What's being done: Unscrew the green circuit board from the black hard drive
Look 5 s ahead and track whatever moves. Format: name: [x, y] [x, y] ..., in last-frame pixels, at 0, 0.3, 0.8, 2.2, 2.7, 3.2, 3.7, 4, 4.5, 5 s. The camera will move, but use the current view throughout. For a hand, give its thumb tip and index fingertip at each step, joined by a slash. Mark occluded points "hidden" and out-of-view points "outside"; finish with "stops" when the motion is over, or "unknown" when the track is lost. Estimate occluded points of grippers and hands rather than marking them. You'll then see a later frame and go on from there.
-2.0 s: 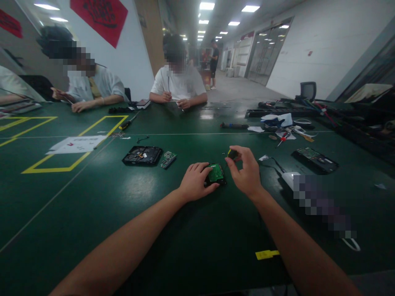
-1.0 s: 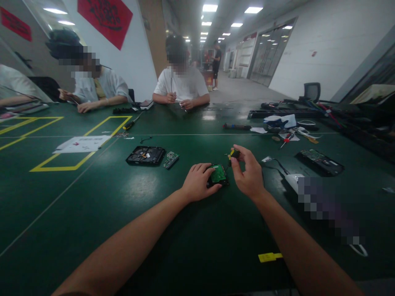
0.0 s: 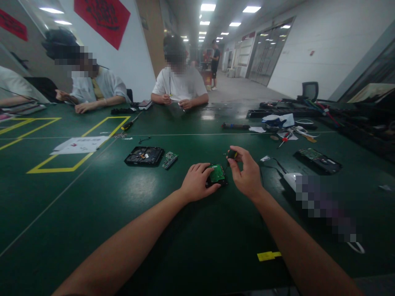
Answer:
right hand: [231, 160]/[231, 147] [227, 161]/[231, 149] [229, 160]/[230, 148] [231, 159]/[228, 147] [231, 160]/[226, 148] [233, 159]/[228, 147] [232, 159]/[230, 147] [228, 160]/[228, 150] [231, 153]/[230, 147] [224, 151]/[221, 150]

